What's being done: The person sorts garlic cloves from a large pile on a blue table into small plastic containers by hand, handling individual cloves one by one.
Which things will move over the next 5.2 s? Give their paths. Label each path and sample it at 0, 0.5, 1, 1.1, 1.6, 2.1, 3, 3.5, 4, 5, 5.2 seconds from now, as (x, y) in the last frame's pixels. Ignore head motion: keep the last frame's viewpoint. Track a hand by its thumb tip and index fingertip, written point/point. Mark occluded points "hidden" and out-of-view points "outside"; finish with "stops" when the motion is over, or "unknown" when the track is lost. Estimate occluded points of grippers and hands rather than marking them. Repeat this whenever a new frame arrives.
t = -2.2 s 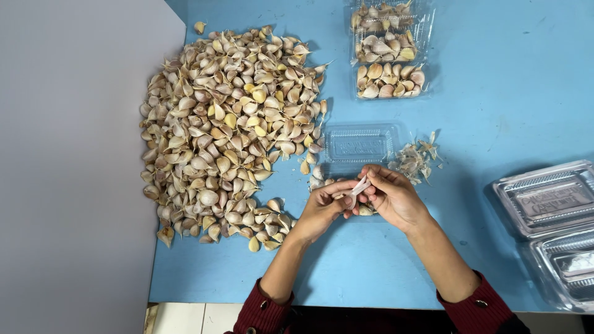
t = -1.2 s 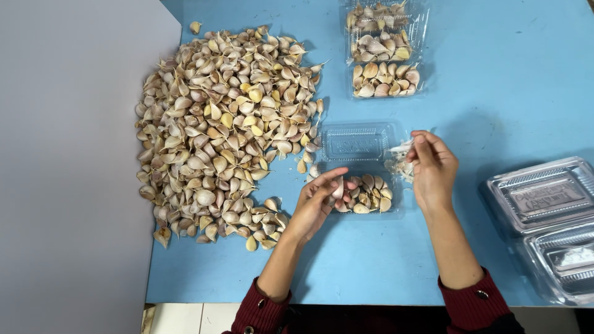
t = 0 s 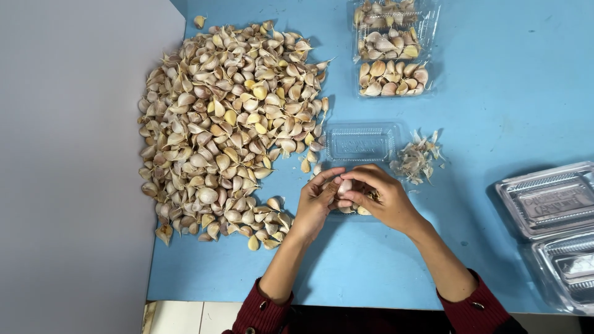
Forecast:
pinkish garlic clove: (344, 187) (349, 189) (372, 168) (374, 169) (368, 187) (369, 189) hidden hidden hidden hidden hidden
beige garlic clove: (324, 184) (325, 183) (326, 182) (329, 183) (335, 186) hidden hidden (332, 196) (332, 197) hidden hidden
left hand: (340, 179)/(344, 170) (342, 186)/(353, 173) (328, 181)/(336, 158) (334, 184)/(341, 159) (342, 194)/(349, 171) (352, 201)/(364, 183) (342, 195)/(343, 193) (344, 190)/(345, 188) (346, 189)/(346, 187) (358, 199)/(360, 189) (355, 198)/(355, 190)
right hand: (347, 194)/(345, 175) (348, 191)/(348, 183) (367, 174)/(371, 164) (368, 178)/(373, 164) (369, 190)/(367, 185) (368, 189)/(365, 183) (354, 206)/(356, 191) (356, 205)/(356, 192) (360, 192)/(357, 190) (385, 165)/(381, 161) (409, 150)/(408, 149)

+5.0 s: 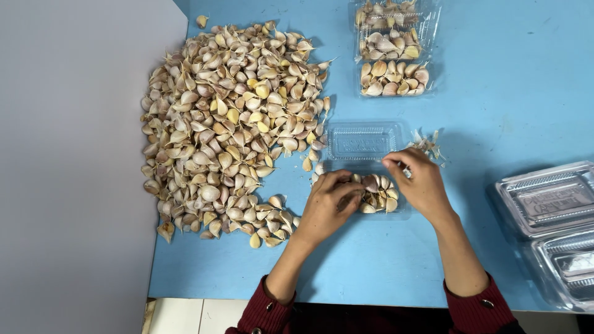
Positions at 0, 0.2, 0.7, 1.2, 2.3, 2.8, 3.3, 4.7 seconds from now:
pale garlic clove: hidden hidden hidden hidden hidden (300, 164) (343, 176) (348, 182)
yellowish garlic clove: hidden hidden hidden hidden hidden (327, 168) (366, 179) (376, 192)
left hand: (359, 197)/(361, 187) (357, 196)/(357, 188) (330, 178)/(335, 170) (245, 167)/(234, 149) (233, 166)/(219, 154) (287, 161)/(295, 153) (343, 179)/(342, 169) (352, 186)/(347, 178)
right hand: (386, 163)/(382, 159) (410, 148)/(409, 148) (408, 148)/(404, 143) (309, 164)/(301, 158) (265, 177)/(266, 163) (335, 167)/(324, 157) (364, 187)/(358, 173) (360, 189)/(362, 185)

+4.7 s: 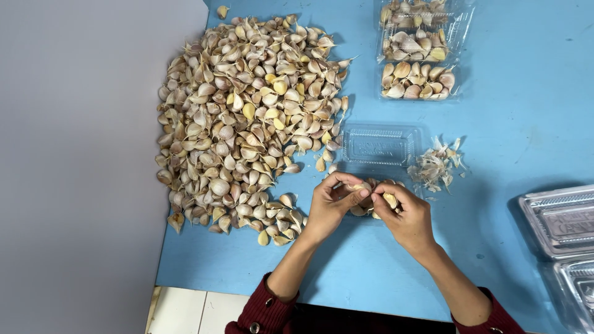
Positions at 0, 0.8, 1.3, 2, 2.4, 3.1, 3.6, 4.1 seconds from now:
yellowish garlic clove: (391, 199) (391, 200) (396, 195) (397, 194) (398, 193) (408, 189) (437, 170) (381, 194)
left hand: (367, 191)/(361, 183) (367, 194)/(373, 184) (372, 195)/(370, 187) (366, 190)/(366, 185) (360, 184)/(359, 182) (358, 182)/(358, 180) (363, 187)/(356, 173) (377, 198)/(377, 186)
right hand: (375, 195)/(377, 192) (377, 191)/(375, 189) (382, 192)/(380, 191) (383, 192)/(381, 188) (382, 190)/(380, 187) (393, 182)/(390, 180) (423, 170)/(429, 152) (377, 203)/(373, 169)

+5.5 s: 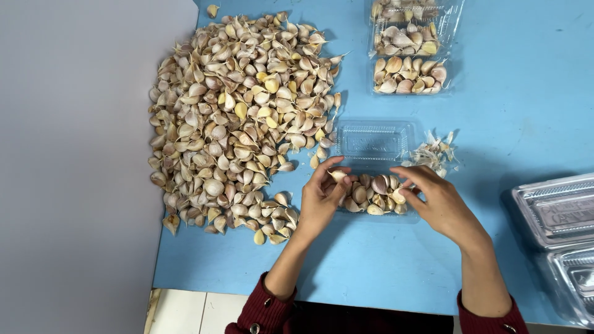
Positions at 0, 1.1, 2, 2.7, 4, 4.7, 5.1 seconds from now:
left hand: (348, 178)/(344, 159) (344, 178)/(339, 160) (338, 176)/(339, 164) (347, 183)/(345, 175) (339, 179)/(336, 179) (233, 166)/(222, 151) (240, 151)/(228, 141)
right hand: (402, 192)/(393, 167) (401, 197)/(395, 178) (399, 204)/(395, 191) (403, 187)/(401, 177) (395, 196)/(386, 185) (291, 163)/(282, 157) (257, 144)/(241, 124)

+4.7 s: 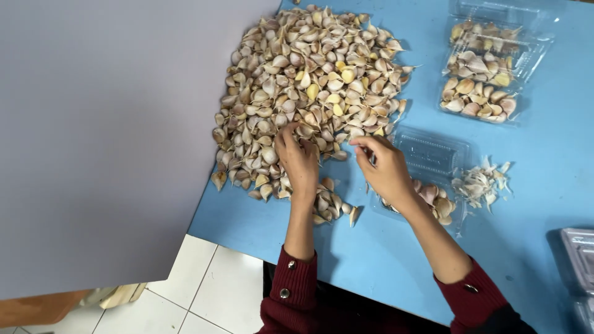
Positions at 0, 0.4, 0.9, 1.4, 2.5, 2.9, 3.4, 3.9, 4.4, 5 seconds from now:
slender pinkish garlic clove: hidden hidden hidden (383, 159) (414, 187) (418, 189) (419, 188) (422, 190) (417, 187) (418, 181)
round cream garlic clove: hidden hidden (320, 120) (407, 157) (441, 195) (446, 199) (444, 201) (442, 204) (445, 204) (448, 203)
left hand: (297, 140)/(292, 123) (307, 128)/(297, 115) (313, 129)/(312, 117) (377, 154)/(388, 140) (422, 195)/(427, 180) (426, 199)/(430, 182) (425, 196)/(428, 180) (424, 194)/(434, 180) (426, 193)/(429, 180) (419, 180)/(422, 171)
right hand: (357, 149)/(350, 141) (321, 127)/(311, 104) (320, 132)/(313, 116) (399, 166)/(396, 145) (429, 194)/(426, 185) (434, 191)/(433, 187) (431, 192)/(432, 184) (432, 193)/(433, 192) (430, 194)/(430, 187) (434, 195)/(434, 191)

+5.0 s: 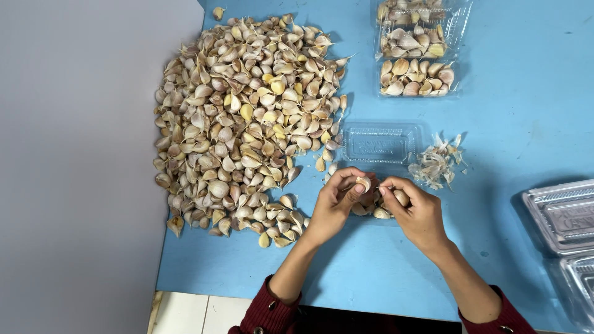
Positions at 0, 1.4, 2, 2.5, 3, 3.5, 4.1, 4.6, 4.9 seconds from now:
slender pinkish garlic clove: (363, 184) (370, 187) (371, 189) (372, 193) (370, 189) (375, 195) (370, 200) (360, 193) (359, 191)
round cream garlic clove: (400, 197) (399, 196) (399, 198) (397, 201) (398, 199) (409, 193) (416, 189) (425, 187) (422, 187)
thin strip of garlic skin: hidden hidden hidden hidden hidden (381, 188) (387, 187) (391, 180) (389, 181)
left hand: (363, 183)/(365, 172) (376, 196)/(366, 185) (370, 191)/(369, 180) (379, 201)/(378, 183) (375, 198)/(373, 179) (378, 207)/(380, 186) (371, 213)/(381, 188) (361, 199)/(372, 180) (361, 194)/(370, 177)
right hand: (386, 191)/(384, 188) (385, 193)/(383, 190) (385, 193)/(384, 191) (383, 201)/(380, 201) (380, 197)/(376, 193) (391, 190)/(387, 187) (398, 184)/(395, 183) (406, 179)/(404, 179) (403, 182)/(402, 181)

